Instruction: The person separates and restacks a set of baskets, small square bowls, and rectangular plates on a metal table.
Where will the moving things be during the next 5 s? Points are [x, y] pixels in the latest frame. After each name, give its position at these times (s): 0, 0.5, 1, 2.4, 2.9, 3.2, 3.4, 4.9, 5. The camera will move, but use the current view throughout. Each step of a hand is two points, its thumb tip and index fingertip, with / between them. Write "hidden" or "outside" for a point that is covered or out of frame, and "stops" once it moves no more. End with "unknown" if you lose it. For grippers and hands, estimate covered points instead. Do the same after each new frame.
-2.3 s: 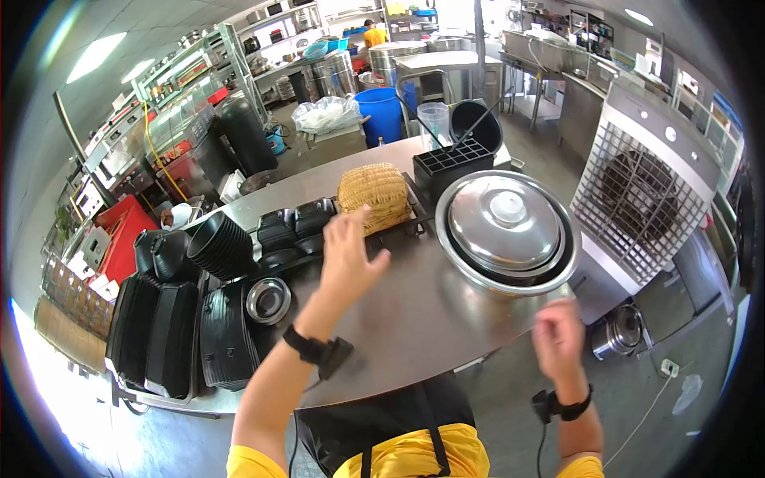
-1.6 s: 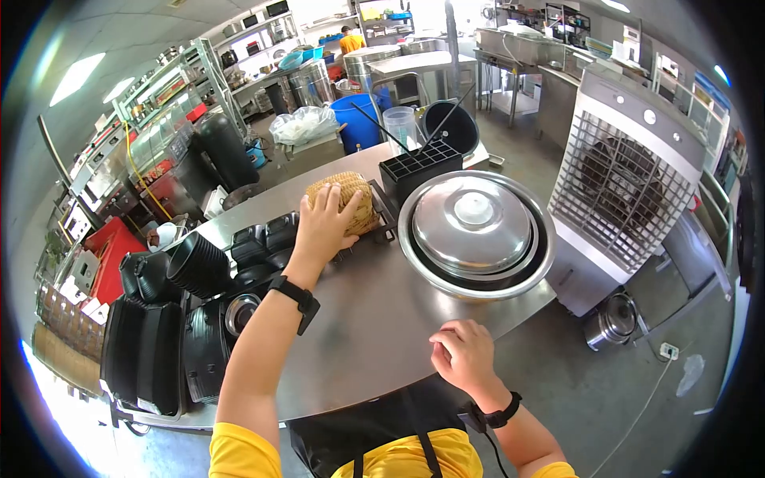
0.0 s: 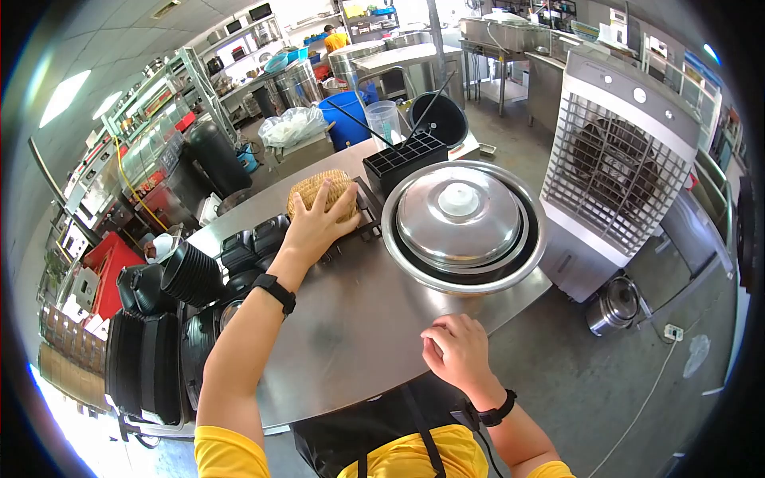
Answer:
woven bamboo basket: [323, 200] [320, 200] [294, 307] [286, 303] [311, 280] [307, 285] [317, 275] [356, 311] [348, 312]
woven bamboo basket: hidden hidden hidden [293, 361] [293, 361] [293, 361] [293, 361] [275, 344] [271, 340]
left hand: [334, 229]/[356, 217] [332, 212]/[356, 187] [312, 337]/[342, 329] [236, 300]/[269, 276] [300, 333]/[302, 308] [306, 334]/[312, 308] [315, 338]/[298, 294] [270, 328]/[253, 295] [265, 325]/[247, 289]
right hand: [429, 341]/[431, 337] [430, 339]/[430, 336] [401, 354]/[404, 337] [316, 262]/[309, 246] [329, 256]/[307, 237] [334, 241]/[321, 209] [336, 247]/[331, 214] [338, 286]/[329, 260] [330, 291]/[320, 265]

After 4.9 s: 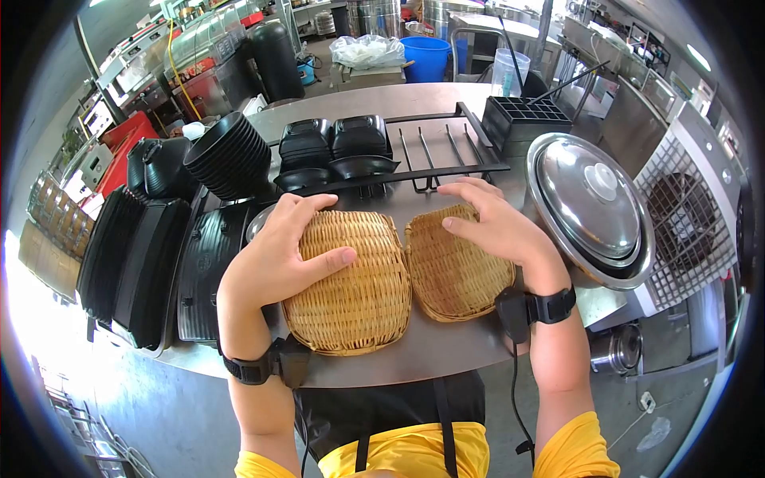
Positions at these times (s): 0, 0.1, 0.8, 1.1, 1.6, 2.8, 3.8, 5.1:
woven bamboo basket: [348, 281] [348, 275] [436, 231] [407, 244] [428, 238] [450, 255] [447, 246] hidden
woven bamboo basket: hidden hidden [341, 300] [341, 300] [341, 300] [341, 300] [354, 308] [446, 245]
left hand: [353, 256]/[330, 201] [349, 250]/[329, 189] [373, 238]/[361, 163] [376, 309]/[380, 184] [378, 248]/[369, 180] [383, 304]/[375, 228] [324, 260]/[334, 231] [408, 283]/[396, 213]
right hand: [450, 225]/[443, 189] [446, 227]/[439, 189] [504, 259]/[449, 189] [480, 324]/[412, 272] [476, 207]/[454, 178] [445, 272]/[439, 227] [432, 278]/[423, 236] [464, 233]/[470, 196]

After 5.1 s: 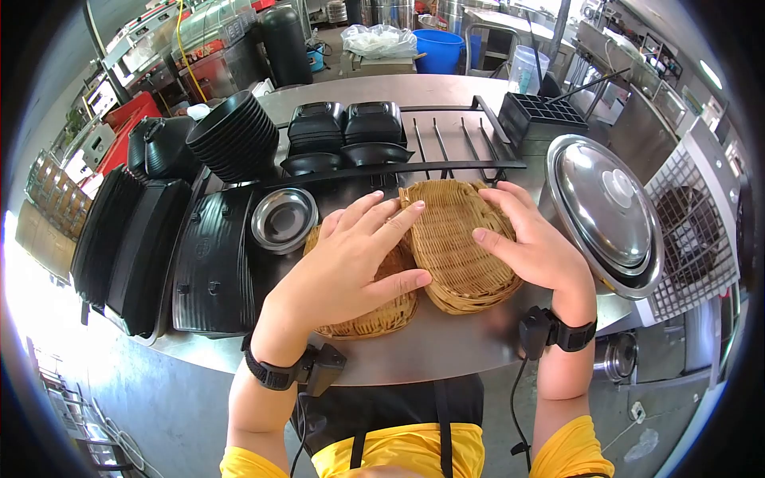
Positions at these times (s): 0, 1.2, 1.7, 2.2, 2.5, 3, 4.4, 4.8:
woven bamboo basket: [362, 281] [462, 239] [460, 241] [460, 241] [460, 241] hidden hidden hidden
woven bamboo basket: hidden [351, 292] [351, 283] [346, 279] [318, 297] [458, 230] [464, 219] [454, 224]
left hand: [423, 280]/[413, 205] [403, 316]/[417, 230] [385, 328]/[383, 223] [374, 276]/[337, 208] [234, 279]/[277, 191] [353, 202]/[384, 157] [420, 324]/[444, 276] [405, 267]/[393, 218]
right hand: [482, 230]/[488, 192] [477, 230]/[486, 185] [475, 312]/[462, 254] [476, 290]/[464, 241] [471, 270]/[467, 216] [507, 217]/[494, 195] [518, 196]/[502, 154] [500, 208]/[486, 178]

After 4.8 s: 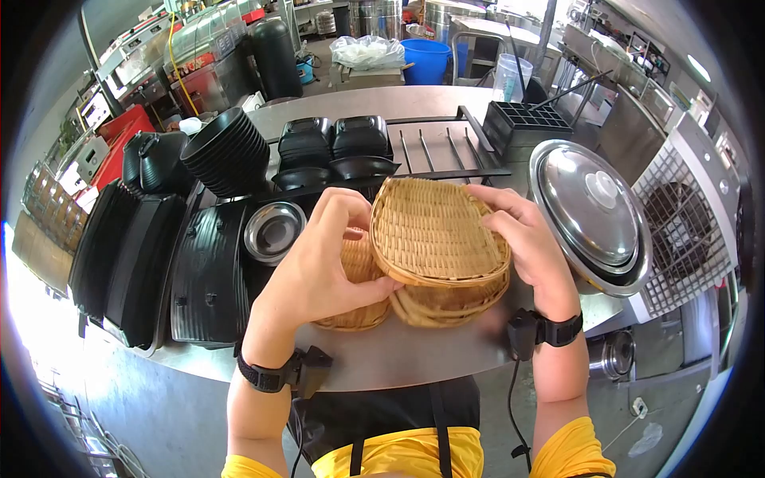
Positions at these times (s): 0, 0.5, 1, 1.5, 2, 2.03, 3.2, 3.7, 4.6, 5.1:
woven bamboo basket: [438, 233] [444, 259] [445, 264] [445, 264] [445, 264] [445, 264] hidden hidden hidden hidden
woven bamboo basket: [351, 277] [351, 277] [351, 277] [340, 288] [304, 254] [303, 246] [431, 270] [432, 248] [409, 238] [410, 283]
left hand: [392, 276]/[379, 230] [396, 324]/[397, 285] [381, 329]/[388, 220] [352, 353]/[360, 243] [231, 253]/[249, 188] [228, 249]/[250, 191] [424, 367]/[372, 300] [391, 345]/[372, 270] [338, 251]/[333, 233] [360, 285]/[353, 253]
right hand: [483, 215]/[469, 187] [466, 213]/[454, 199] [477, 196]/[459, 191] [468, 219]/[452, 196] [466, 216]/[448, 201] [467, 216]/[448, 201] [469, 190]/[429, 205] [470, 203]/[440, 184] [452, 217]/[445, 178] [473, 282]/[483, 227]

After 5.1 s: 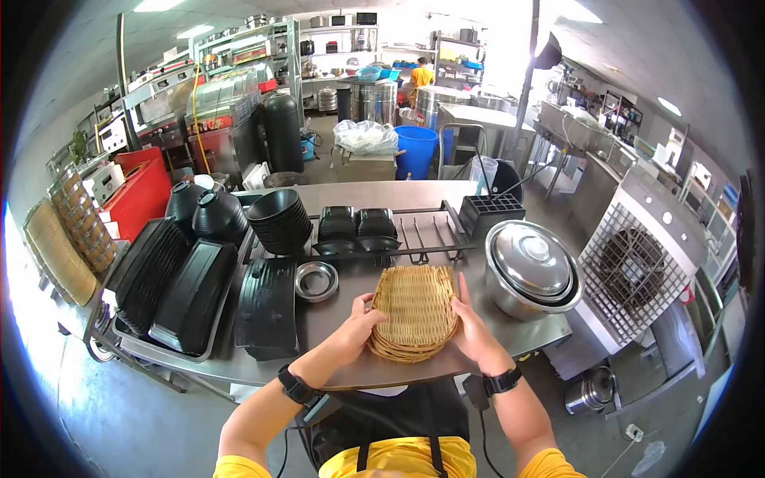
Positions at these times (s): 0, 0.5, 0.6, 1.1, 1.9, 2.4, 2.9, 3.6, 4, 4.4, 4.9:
woven bamboo basket: [414, 307] [415, 294] [418, 276] [430, 195] [426, 213] stops
small black leaf-shaped dish: [336, 247] [336, 247] [336, 247] [336, 247] [336, 247] [336, 247] [336, 247] [336, 247] [336, 248] [330, 243] [403, 298]
left hand: [383, 311]/[374, 296] [391, 299]/[382, 281] [394, 280]/[387, 261] [416, 196]/[415, 189] [437, 210]/[424, 185] [445, 237]/[447, 214] [365, 224]/[360, 201] [343, 227]/[348, 208] [336, 255]/[343, 241] [332, 243]/[342, 234] [407, 292]/[412, 270]
right hand: [450, 305]/[455, 278] [457, 306]/[459, 277] [463, 288]/[464, 261] [446, 270]/[441, 262] [442, 274]/[431, 273] [438, 277]/[427, 278] [437, 278]/[425, 280] [436, 280]/[424, 282] [434, 284]/[422, 285] [434, 284]/[423, 286] [418, 287]/[408, 286]

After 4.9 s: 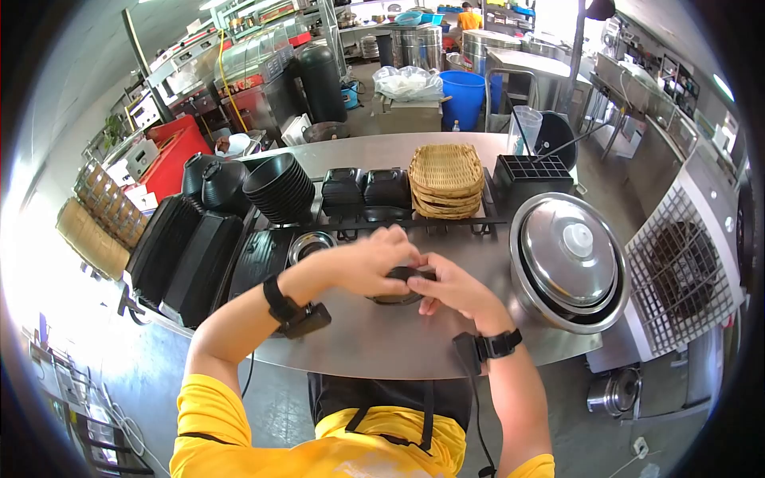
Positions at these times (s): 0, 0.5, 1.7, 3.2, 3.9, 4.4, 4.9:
small black leaf-shaped dish: [398, 286] [409, 267] [407, 287] [409, 277] [394, 236] [387, 205] [390, 212]
small black leaf-shaped dish: [386, 214] [381, 214] [357, 314] [327, 215] hidden hidden hidden
left hand: [400, 280]/[412, 252] [375, 223]/[378, 206] [346, 314]/[347, 286] [336, 216]/[335, 203] [382, 223]/[389, 216] [374, 201]/[377, 189] [375, 215]/[370, 206]
right hand: [412, 278]/[408, 270] [424, 255]/[423, 258] [420, 286]/[416, 264] [421, 269]/[415, 258] [425, 253]/[425, 235] [422, 259]/[419, 250] [421, 262]/[417, 254]

